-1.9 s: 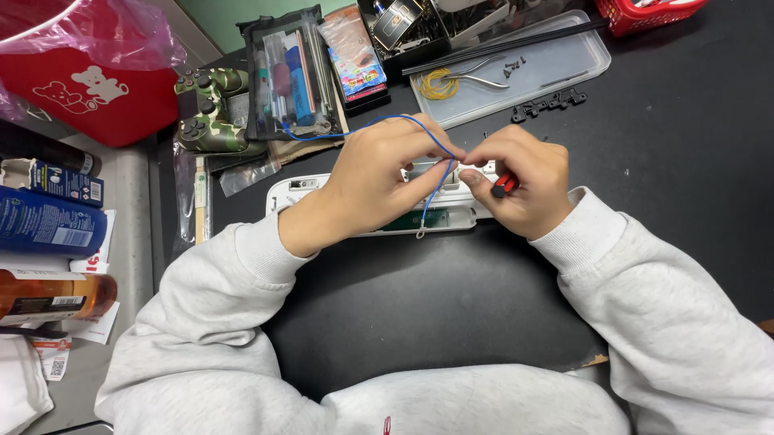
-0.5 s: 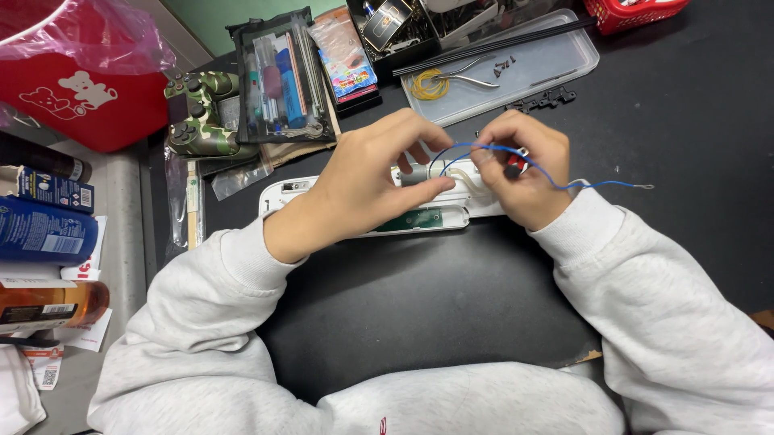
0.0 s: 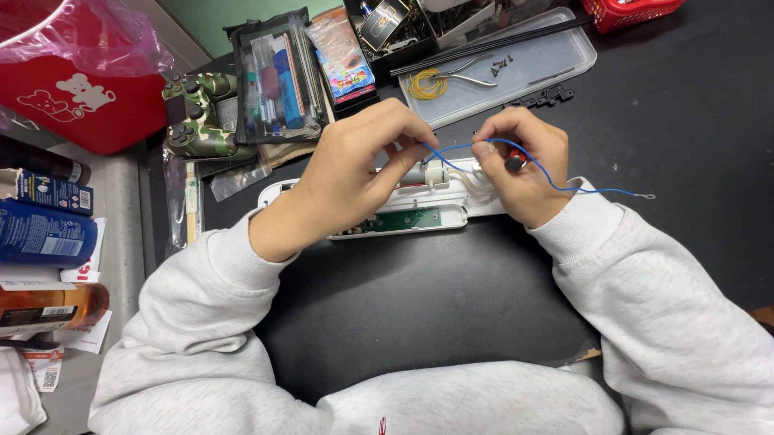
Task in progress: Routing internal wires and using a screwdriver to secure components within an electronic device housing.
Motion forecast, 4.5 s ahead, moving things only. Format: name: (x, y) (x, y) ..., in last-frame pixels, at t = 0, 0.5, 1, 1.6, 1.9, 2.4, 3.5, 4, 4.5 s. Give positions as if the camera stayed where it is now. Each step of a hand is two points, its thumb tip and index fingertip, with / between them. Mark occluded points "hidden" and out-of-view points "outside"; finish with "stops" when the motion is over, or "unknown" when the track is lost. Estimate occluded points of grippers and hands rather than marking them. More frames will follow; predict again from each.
red and black screwdriver: (516, 160) (515, 160) (511, 163) (505, 170) (505, 170) (518, 159) (547, 135) (550, 136) (560, 134)
long blue wire with ring terminal: (496, 140) (493, 142) (489, 146) (485, 153) (485, 153) (487, 140) (483, 132) (486, 130) (490, 126)
short blue wire with ring terminal: (443, 160) (426, 177) (417, 183) (418, 179) (418, 182) (418, 187) (396, 181) (405, 171) (406, 162)
left hand: (422, 146)/(436, 147) (428, 183)/(392, 191) (429, 179)/(388, 193) (427, 179)/(394, 190) (428, 191)/(400, 191) (411, 198)/(401, 201) (385, 217)/(375, 192) (391, 219)/(376, 196) (388, 212)/(374, 188)
right hand: (474, 139)/(477, 141) (472, 140)/(476, 142) (469, 144)/(474, 146) (465, 150)/(467, 153) (465, 151)/(468, 154) (477, 138)/(474, 142) (505, 110)/(503, 115) (507, 112)/(505, 114) (518, 109)/(514, 111)

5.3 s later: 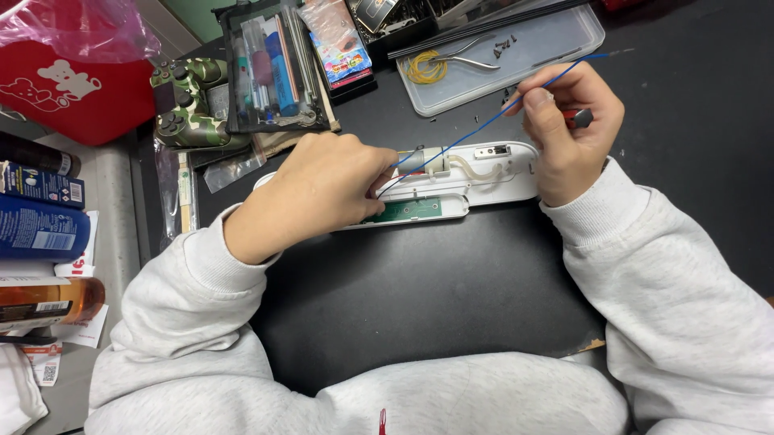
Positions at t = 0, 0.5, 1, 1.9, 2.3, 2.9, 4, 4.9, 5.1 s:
red and black screwdriver: (577, 118) (567, 122) (571, 117) (551, 130) (548, 130) (545, 132) stops
long blue wire with ring terminal: (498, 115) (491, 120) (492, 120) (482, 127) stops
short blue wire with ring terminal: (404, 158) (400, 172) (397, 187) (410, 199) (409, 198) (406, 193) (408, 193) (347, 189) (336, 189)
left hand: (369, 200)/(364, 188) (372, 188)/(368, 193) (364, 191)/(369, 191) (352, 199)/(374, 204) (352, 202)/(374, 206) (352, 204)/(375, 198) (350, 205)/(383, 194) (338, 172)/(322, 165) (328, 176)/(310, 169)
right hand: (531, 87)/(528, 90) (521, 92)/(519, 96) (526, 86)/(524, 88) (506, 103)/(505, 104) (503, 105)/(503, 106) (501, 106)/(500, 107) stops

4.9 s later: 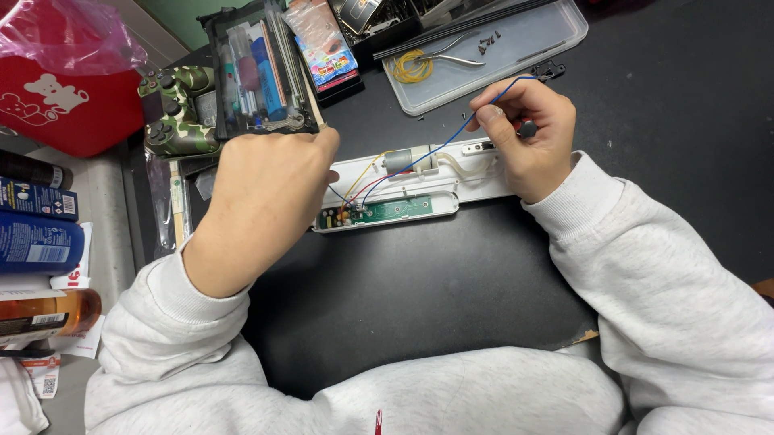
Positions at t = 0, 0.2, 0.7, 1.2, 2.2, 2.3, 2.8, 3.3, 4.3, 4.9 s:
red and black screwdriver: (525, 128) (525, 128) (524, 128) (522, 128) (522, 130) (522, 130) (543, 116) (560, 104) (505, 139) (509, 140)
long blue wire with ring terminal: (463, 127) (463, 127) (464, 126) (463, 127) (462, 126) (461, 126) (464, 117) (471, 113) (421, 186) (410, 189)
short blue wire with ring terminal: (335, 191) (325, 192) (318, 186) hidden hidden hidden hidden (287, 183) stops
white device housing with circuit board: (389, 190) (389, 190) (389, 190) (389, 190) (389, 190) (389, 190) (389, 190) (410, 189) (367, 213) (367, 213)
left hand: (326, 175)/(309, 168) (317, 179)/(299, 173) (307, 169)/(306, 148) (390, 158)/(365, 166) (400, 178)/(368, 173) (400, 177)/(369, 173) (406, 171)/(383, 157) (429, 222)/(414, 155) (456, 143)/(437, 132) (441, 148)/(425, 146)
right hand: (481, 106)/(480, 105) (482, 106)/(479, 107) (483, 106)/(479, 105) (480, 105)/(477, 107) (478, 106)/(473, 110) (478, 106)/(473, 110) (496, 89)/(492, 89) (515, 73)/(511, 72) (455, 123)/(455, 127) (459, 126)/(463, 128)

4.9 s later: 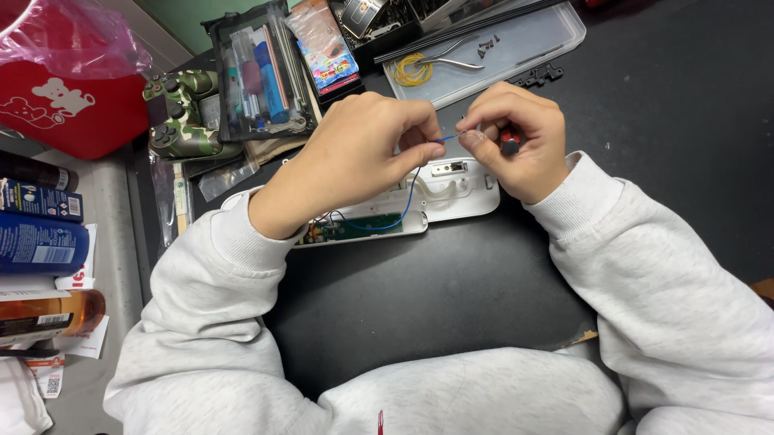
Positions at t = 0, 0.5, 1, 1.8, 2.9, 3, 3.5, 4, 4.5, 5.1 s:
red and black screwdriver: (509, 143) (503, 144) (496, 148) (495, 147) (467, 158) (463, 157) (442, 160) stops
long blue wire with ring terminal: (411, 191) (401, 196) (397, 209) (400, 211) (372, 265) (372, 263) (374, 265) (367, 267) (367, 267) (375, 265)
left hand: (442, 150)/(426, 148) (443, 145)/(427, 148) (438, 147)/(427, 151) (431, 146)/(419, 147) (412, 184)/(411, 178) (406, 179)/(409, 171) (404, 182)/(404, 180) (403, 184)/(401, 180) (402, 186)/(402, 175) (410, 193)/(402, 176)
right hand: (460, 129)/(464, 130) (453, 130)/(457, 136) (446, 138)/(450, 139) (444, 138)/(449, 136) (435, 165)/(436, 166) (434, 169)/(437, 169) (437, 184)/(424, 179) (434, 187)/(419, 183) (437, 188)/(415, 180) (443, 175)/(433, 176)

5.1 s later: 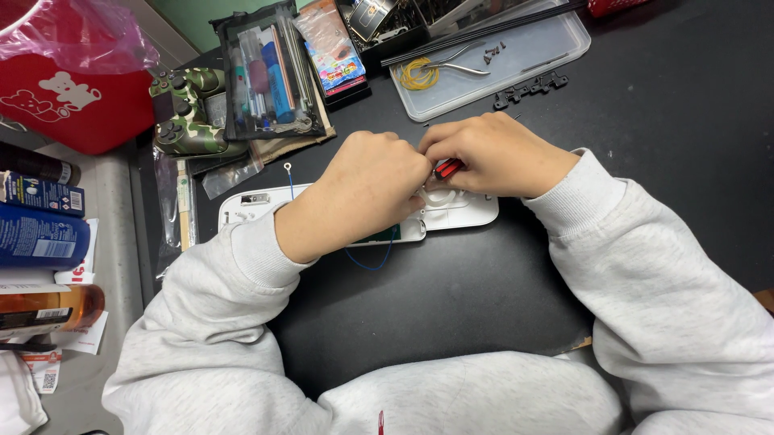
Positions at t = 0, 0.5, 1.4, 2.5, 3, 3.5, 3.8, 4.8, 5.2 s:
red and black screwdriver: (449, 168) (468, 150) (477, 135) (476, 136) (483, 136) (495, 122) (510, 102) (510, 102) (488, 125)
long blue wire with ring terminal: (377, 267) (394, 245) (405, 219) (404, 220) (400, 234) (393, 250) stops
left hand: (414, 197)/(406, 179) (415, 198)/(408, 169) (437, 149)/(434, 141) (431, 147)/(430, 145) (430, 159)/(429, 158) (430, 174)/(420, 176) (426, 174)/(417, 178) (420, 178)/(427, 180) (420, 178)/(426, 183)
right hand: (447, 180)/(437, 180) (448, 167)/(452, 161) (456, 142)/(458, 139) (456, 144)/(455, 140) (457, 149)/(459, 144) (484, 123)/(474, 122) (492, 96)/(491, 97) (493, 96)/(494, 95) (475, 121)/(475, 120)

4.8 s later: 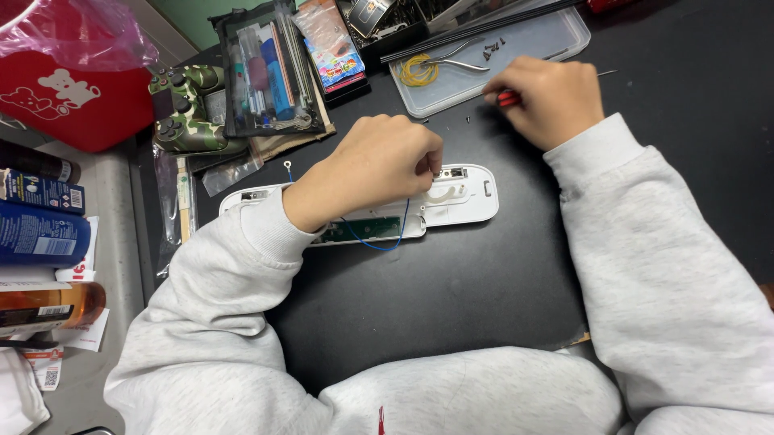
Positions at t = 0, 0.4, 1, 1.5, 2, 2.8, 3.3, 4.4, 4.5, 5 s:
red and black screwdriver: (509, 98) (487, 122) (477, 149) (465, 164) stops
right hand: (492, 92)/(493, 91) (474, 117)/(474, 116) (451, 153)/(454, 153) (440, 165)/(445, 166) stops

